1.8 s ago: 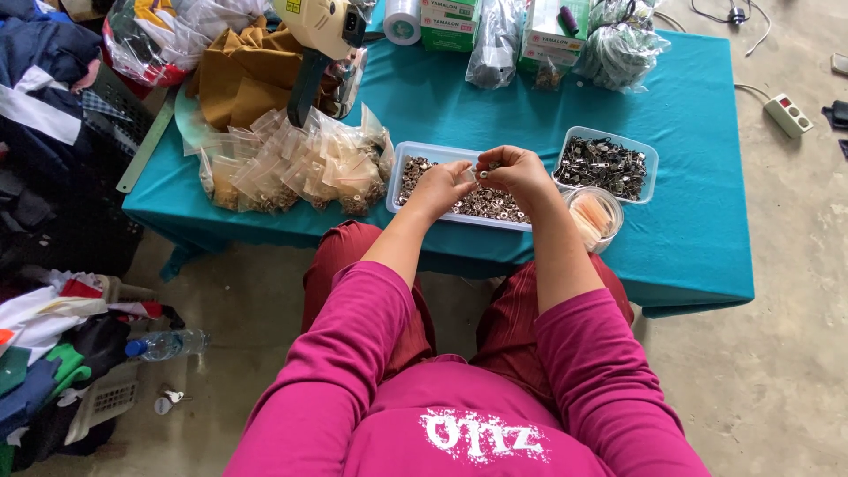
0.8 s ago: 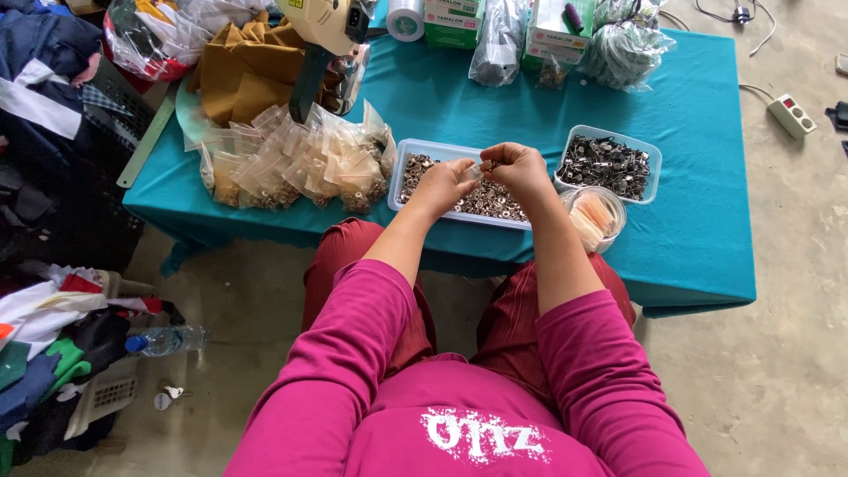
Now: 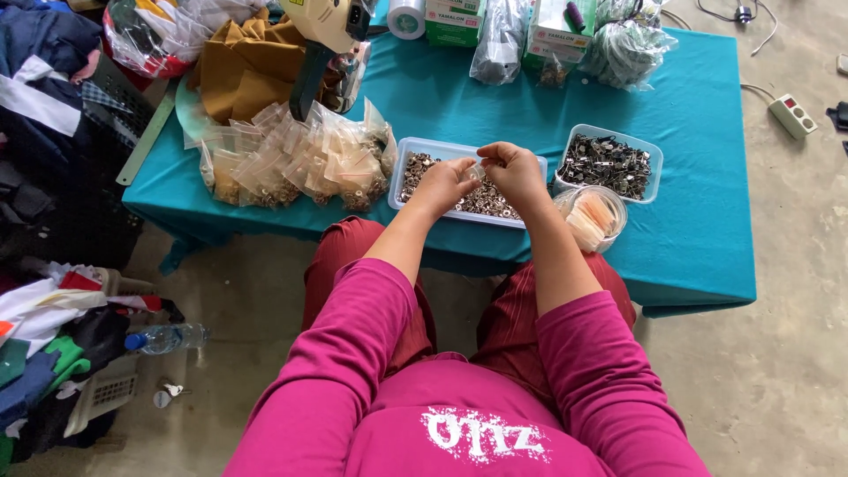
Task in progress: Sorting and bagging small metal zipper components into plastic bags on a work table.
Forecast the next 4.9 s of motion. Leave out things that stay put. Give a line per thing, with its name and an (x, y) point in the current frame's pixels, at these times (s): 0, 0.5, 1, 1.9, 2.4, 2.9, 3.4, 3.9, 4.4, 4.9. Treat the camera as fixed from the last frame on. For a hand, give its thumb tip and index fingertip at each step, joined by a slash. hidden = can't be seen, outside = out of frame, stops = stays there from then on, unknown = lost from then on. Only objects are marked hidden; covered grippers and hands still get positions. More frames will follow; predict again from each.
left hand: (477, 182)/(477, 162) (478, 183)/(479, 165) (476, 175)/(475, 156) (470, 167)/(466, 150) (474, 173)/(471, 155) (481, 185)/(481, 165) stops
right hand: (489, 168)/(476, 149) (490, 167)/(474, 146) (500, 168)/(493, 166) (498, 174)/(496, 161) (505, 170)/(501, 150) (496, 173)/(489, 155) (493, 176)/(487, 155) (493, 175)/(483, 158) stops

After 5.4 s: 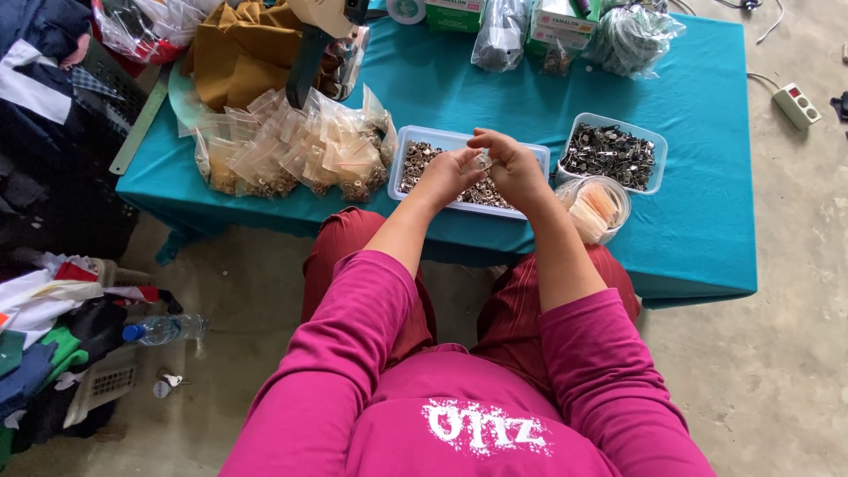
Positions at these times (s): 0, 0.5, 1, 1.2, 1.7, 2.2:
small clear zip bag: (480, 162) (486, 168) (490, 151) (491, 148) (488, 176) (489, 174)
left hand: (481, 174)/(483, 155) (494, 168)/(497, 150) (493, 182)/(500, 167) (497, 184)/(500, 171) (498, 171)/(501, 168) (487, 167)/(487, 177)
right hand: (501, 162)/(469, 140) (490, 171)/(487, 166) (505, 131)/(510, 107) (496, 145)/(495, 141) (488, 170)/(492, 168) (480, 192)/(488, 190)

